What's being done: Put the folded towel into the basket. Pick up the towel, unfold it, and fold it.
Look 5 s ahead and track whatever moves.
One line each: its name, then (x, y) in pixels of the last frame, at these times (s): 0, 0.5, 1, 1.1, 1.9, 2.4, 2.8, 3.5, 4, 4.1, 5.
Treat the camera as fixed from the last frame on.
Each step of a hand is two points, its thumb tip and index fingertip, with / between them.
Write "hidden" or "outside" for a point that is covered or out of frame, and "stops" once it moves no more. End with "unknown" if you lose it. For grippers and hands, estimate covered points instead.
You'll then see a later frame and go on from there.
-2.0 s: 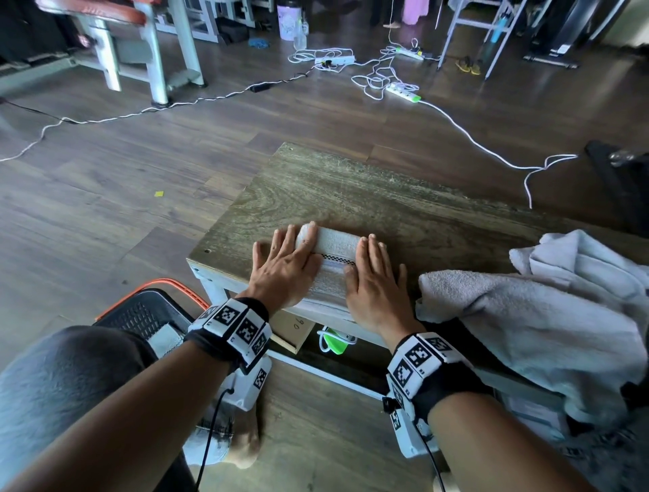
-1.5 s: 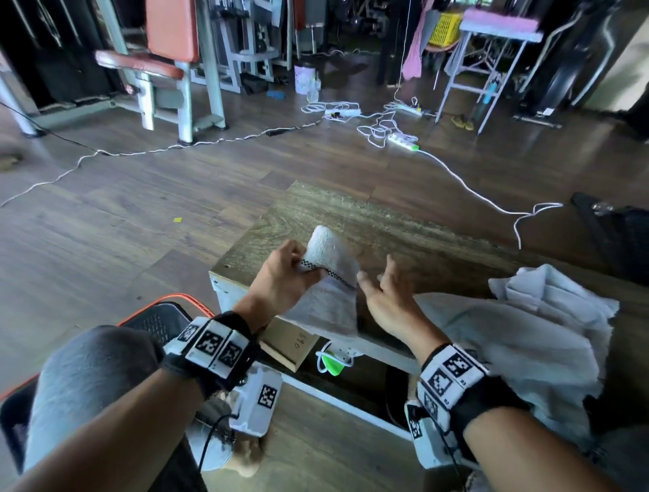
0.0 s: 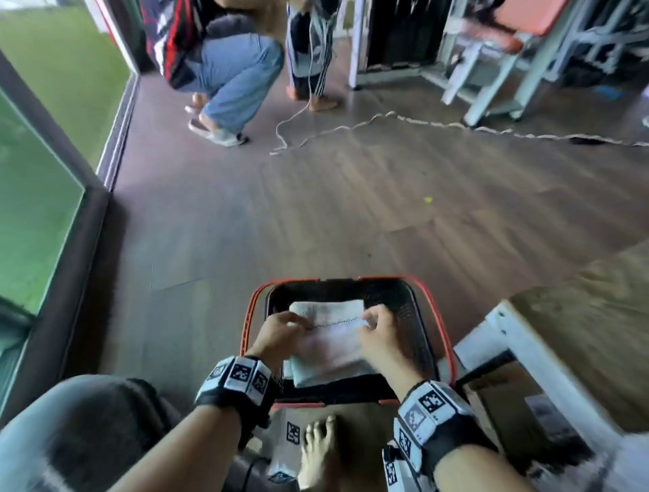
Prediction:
white towel with checkered stripe: (328, 342) (317, 341) (314, 341) (316, 340) (324, 349) hidden hidden hidden hidden hidden hidden
left hand: (298, 332)/(310, 328) (301, 334)/(308, 334) (309, 334)/(308, 333) (312, 332)/(308, 334) (352, 272)/(352, 281) (472, 265)/(466, 283) outside outside outside outside outside
right hand: (361, 331)/(359, 323) (344, 338)/(332, 336) (336, 343)/(331, 340) (336, 343)/(330, 340) (376, 259)/(367, 273) (553, 254)/(528, 265) outside outside unknown

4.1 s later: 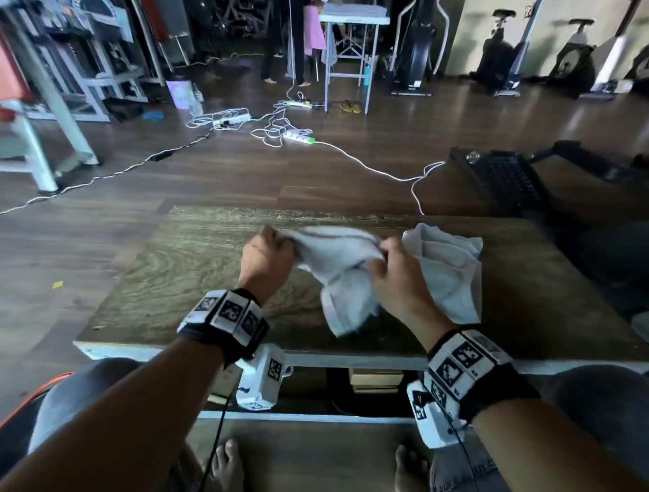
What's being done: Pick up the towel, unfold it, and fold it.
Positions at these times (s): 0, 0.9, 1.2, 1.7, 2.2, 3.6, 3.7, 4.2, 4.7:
white towel with checkered stripe and pink stain: (340, 270) (306, 269) (310, 266) (303, 259) (312, 269) (282, 292) (287, 298) (291, 300) (300, 248)
left hand: (287, 241)/(280, 245) (289, 251)/(287, 236) (334, 276)/(327, 262) (283, 227)/(279, 230) (295, 260)/(290, 261) (261, 305)/(263, 310) (259, 302)/(265, 307) (271, 304)/(277, 305) (275, 260)/(277, 266)
right hand: (373, 255)/(375, 249) (346, 293)/(339, 286) (337, 257)/(332, 252) (327, 247)/(336, 228) (355, 242)/(355, 236) (330, 301)/(325, 307) (331, 285)/(324, 291) (321, 295)/(311, 299) (321, 263)/(319, 267)

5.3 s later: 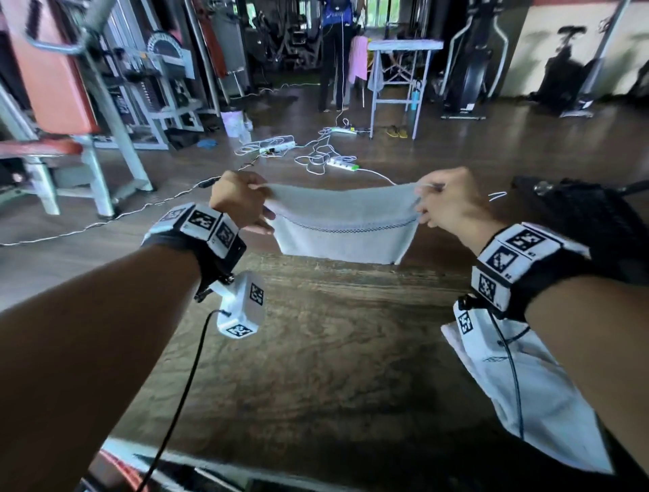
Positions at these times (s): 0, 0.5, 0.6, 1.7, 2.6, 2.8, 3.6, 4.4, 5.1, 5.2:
white towel with checkered stripe and pink stain: (343, 225) (323, 258) (321, 284) outside (330, 376) (325, 374) (326, 405) stops
left hand: (264, 195)/(270, 190) (235, 227)/(238, 236) (237, 268)/(237, 272) (126, 464)/(132, 476) (269, 297)/(265, 290) (257, 299)/(257, 293) (350, 366)/(354, 358) (321, 333)/(328, 335) (328, 340)/(334, 331) (329, 341)/(335, 331)
right hand: (424, 191)/(415, 199) (417, 263)/(406, 259) (423, 299)/(416, 303) (466, 480)/outside (393, 302)/(403, 311) (390, 308)/(391, 310) (357, 364)/(362, 358) (336, 341)/(340, 334) (336, 346)/(343, 340) (337, 346)/(343, 342)

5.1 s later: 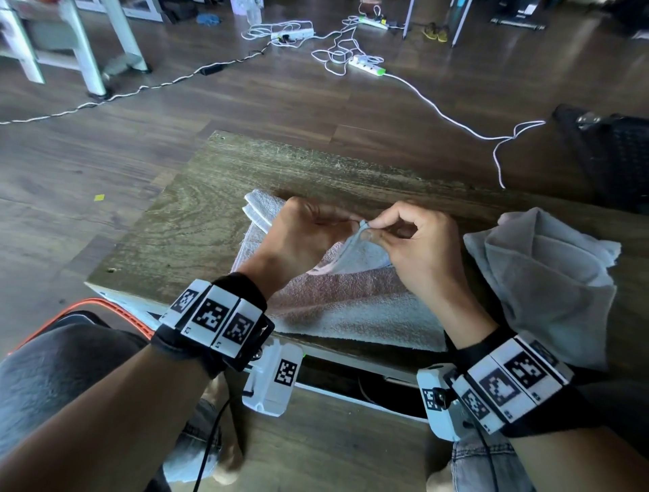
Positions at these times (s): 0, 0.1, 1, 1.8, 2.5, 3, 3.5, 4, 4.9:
white towel with checkered stripe and pink stain: (340, 286) (341, 287) (347, 289) (355, 284) (369, 283) (371, 252) (362, 49) (334, 301) (333, 263)
left hand: (354, 226)/(361, 218) (355, 227)/(362, 219) (370, 227)/(382, 221) (360, 255)/(357, 245) (259, 190)/(262, 196) (212, 123)/(202, 102) outside (208, 350)/(213, 333) (251, 220)/(249, 214)
right hand: (362, 233)/(370, 227) (363, 233)/(370, 229) (369, 235)/(380, 221) (410, 220)/(407, 211) (542, 202)/(539, 193) (584, 128)/(588, 129) outside (455, 341)/(456, 347) (415, 225)/(412, 232)

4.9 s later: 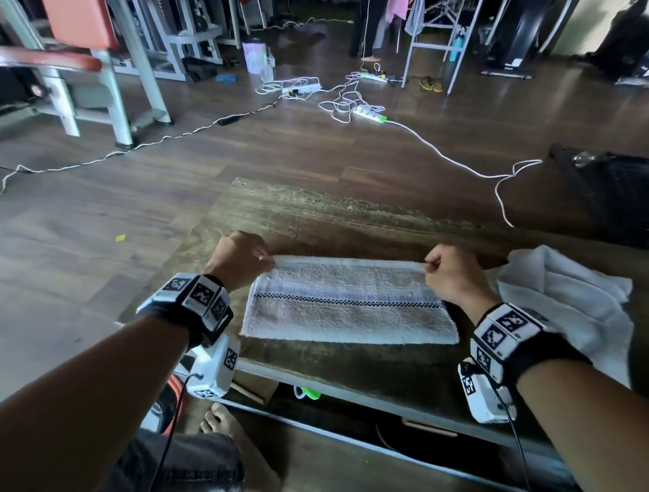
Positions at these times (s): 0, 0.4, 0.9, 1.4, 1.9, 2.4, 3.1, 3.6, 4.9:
white towel with checkered stripe and pink stain: (349, 301) (352, 286) (359, 319) (358, 322) (355, 321) (353, 330) (353, 330) (353, 330) (382, 317)
left hand: (271, 260)/(269, 254) (271, 237)/(270, 237) (263, 363)/(266, 341) (254, 324)/(240, 342) (279, 346)/(280, 333) (353, 319)/(355, 288) (334, 320)/(321, 281) (305, 317)/(294, 283) (325, 302)/(354, 300)
right hand: (427, 264)/(425, 270) (450, 247)/(440, 250) (468, 359)/(461, 348) (471, 344)/(477, 356) (439, 368)/(436, 357) (353, 325)/(354, 287) (383, 328)/(401, 290) (418, 325)/(432, 303) (395, 377)/(379, 348)

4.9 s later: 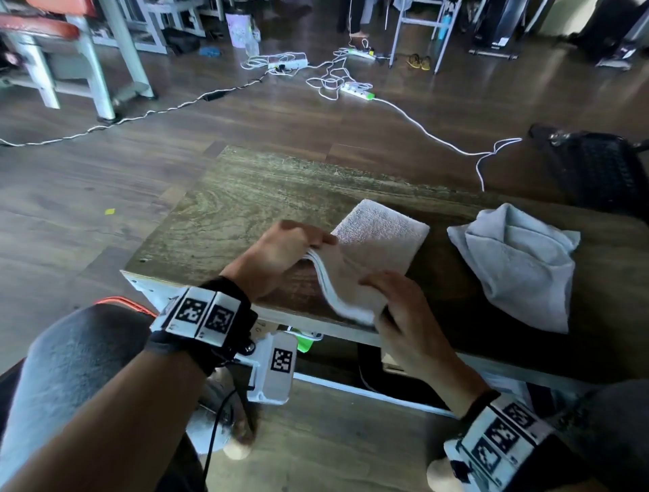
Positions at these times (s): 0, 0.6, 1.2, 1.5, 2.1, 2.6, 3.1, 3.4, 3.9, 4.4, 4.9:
white towel with checkered stripe and pink stain: (363, 259) (373, 274) (366, 270) (331, 270) (327, 257) (326, 258) (327, 256) (327, 257) (326, 256) (328, 256) (341, 265)
left hand: (313, 245)/(338, 242) (337, 261)/(329, 249) (337, 266)/(324, 249) (302, 233)/(297, 221) (342, 291)/(350, 254) (337, 269)/(345, 265) (347, 283)/(362, 272) (349, 294)/(363, 268) (360, 276)/(369, 268) (365, 294)/(373, 270) (343, 290)/(346, 264)
right hand: (373, 306)/(360, 285) (407, 254)/(395, 275) (392, 261)/(400, 259) (388, 265)/(387, 279) (375, 291)/(361, 279) (382, 292)/(363, 289) (378, 299)/(358, 283) (377, 297)/(363, 289) (379, 290)/(356, 283) (375, 278)/(369, 266) (364, 290)/(353, 277)

